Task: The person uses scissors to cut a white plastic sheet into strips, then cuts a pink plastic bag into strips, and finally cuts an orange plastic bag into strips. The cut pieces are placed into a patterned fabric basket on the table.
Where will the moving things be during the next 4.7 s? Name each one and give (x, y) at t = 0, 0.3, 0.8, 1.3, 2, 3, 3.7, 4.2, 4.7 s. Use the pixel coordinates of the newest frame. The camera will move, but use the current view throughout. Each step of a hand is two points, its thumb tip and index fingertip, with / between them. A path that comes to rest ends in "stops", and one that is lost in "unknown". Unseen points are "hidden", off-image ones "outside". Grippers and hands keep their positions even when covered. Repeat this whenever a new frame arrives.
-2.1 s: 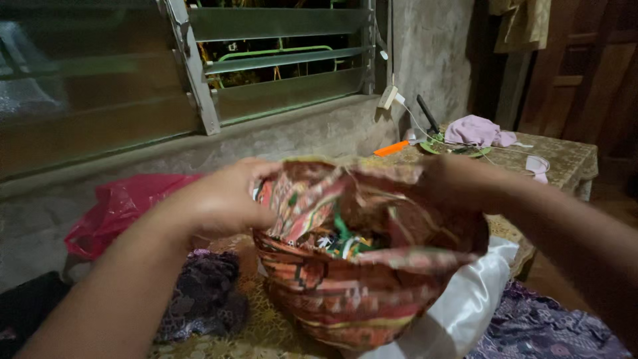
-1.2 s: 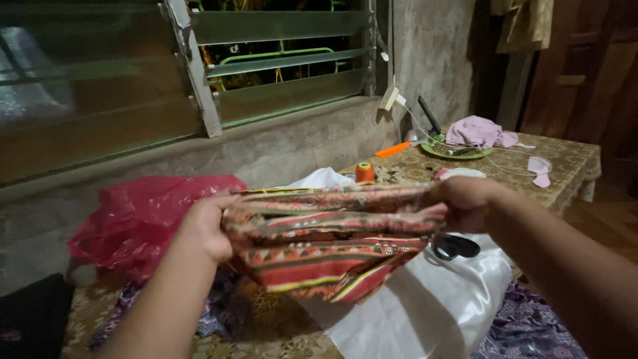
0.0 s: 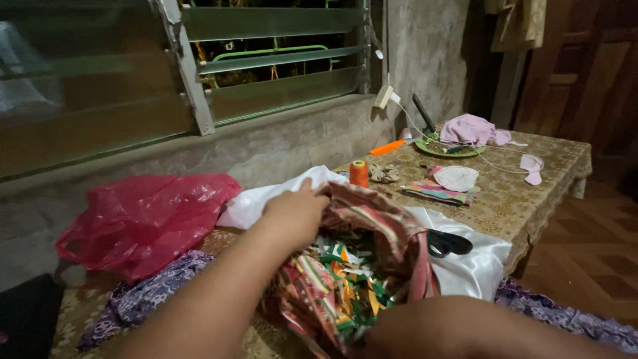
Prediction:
patterned fabric basket: (354, 269) (360, 286) (350, 292) stops
orange satin piece: hidden hidden (335, 287) (347, 245) (342, 258) (339, 255) (339, 222) (352, 256) (345, 243)
left hand: (313, 225)/(332, 208) (331, 230)/(340, 221) (315, 293)/(330, 224) (327, 269)/(326, 230) (340, 254)/(331, 240) (336, 252)/(328, 243) (341, 215)/(332, 213) (323, 251)/(330, 211) (345, 235)/(347, 208)
right hand: outside/(379, 351) (412, 252)/(397, 263) (348, 280)/(328, 242) (359, 248)/(357, 247) (358, 268)/(348, 232) (499, 120)/(459, 111) (360, 222)/(364, 222) (372, 241)/(370, 240) (365, 215)/(364, 214)

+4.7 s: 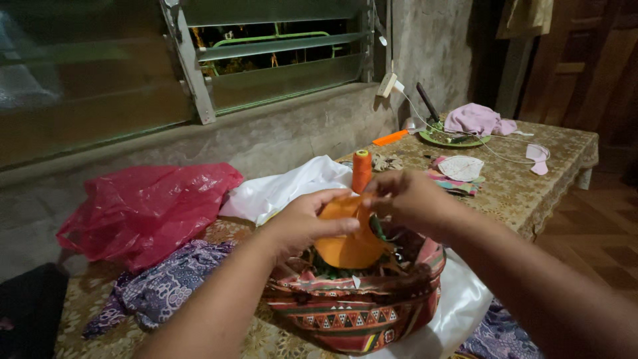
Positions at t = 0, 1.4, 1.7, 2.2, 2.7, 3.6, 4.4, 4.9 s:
orange satin piece: (349, 234) (355, 213) (352, 210) (351, 199) (349, 205) (346, 217) (341, 235) (336, 232)
black-handled scissors: (456, 235) (456, 235) (456, 235) (456, 235) (456, 235) (456, 235) (443, 226) (450, 191)
left hand: (349, 226)/(351, 199) (329, 214)/(328, 199) (325, 203)/(330, 201) (338, 208)/(338, 198) (324, 207)/(336, 202) (346, 210)/(348, 215) (341, 224)/(347, 229) (336, 221)/(342, 226)
right hand: (369, 206)/(368, 205) (377, 204)/(371, 182) (375, 191)/(376, 194) (376, 194)/(374, 181) (378, 182)/(371, 186) (391, 181)/(392, 170) (434, 234)/(452, 235) (451, 199)/(476, 218)

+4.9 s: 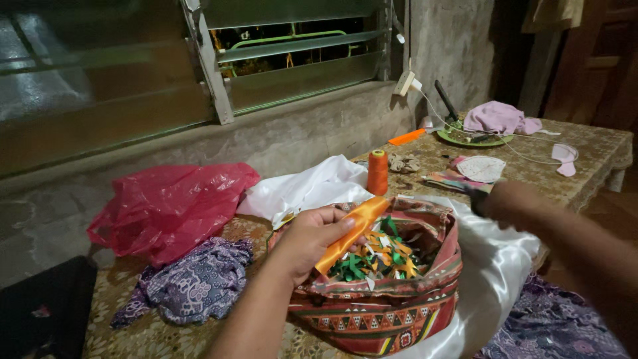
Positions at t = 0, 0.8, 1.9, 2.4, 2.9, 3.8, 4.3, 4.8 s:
orange satin piece: (351, 233) (337, 225) (344, 244) (342, 251) (344, 250) (341, 252) stops
black-handled scissors: (469, 193) (423, 220) (418, 242) (430, 247) (422, 251) (418, 256) (423, 253) (411, 253)
left hand: (351, 222)/(356, 227) (337, 214)/(344, 220) (344, 232)/(353, 238) stops
right hand: (469, 202)/(495, 222) (441, 245)/(433, 243) (428, 270)/(445, 282) (428, 273)/(455, 282) (427, 280)/(440, 282) (427, 292)/(445, 289) (417, 282)/(430, 282) (411, 284)/(441, 281)

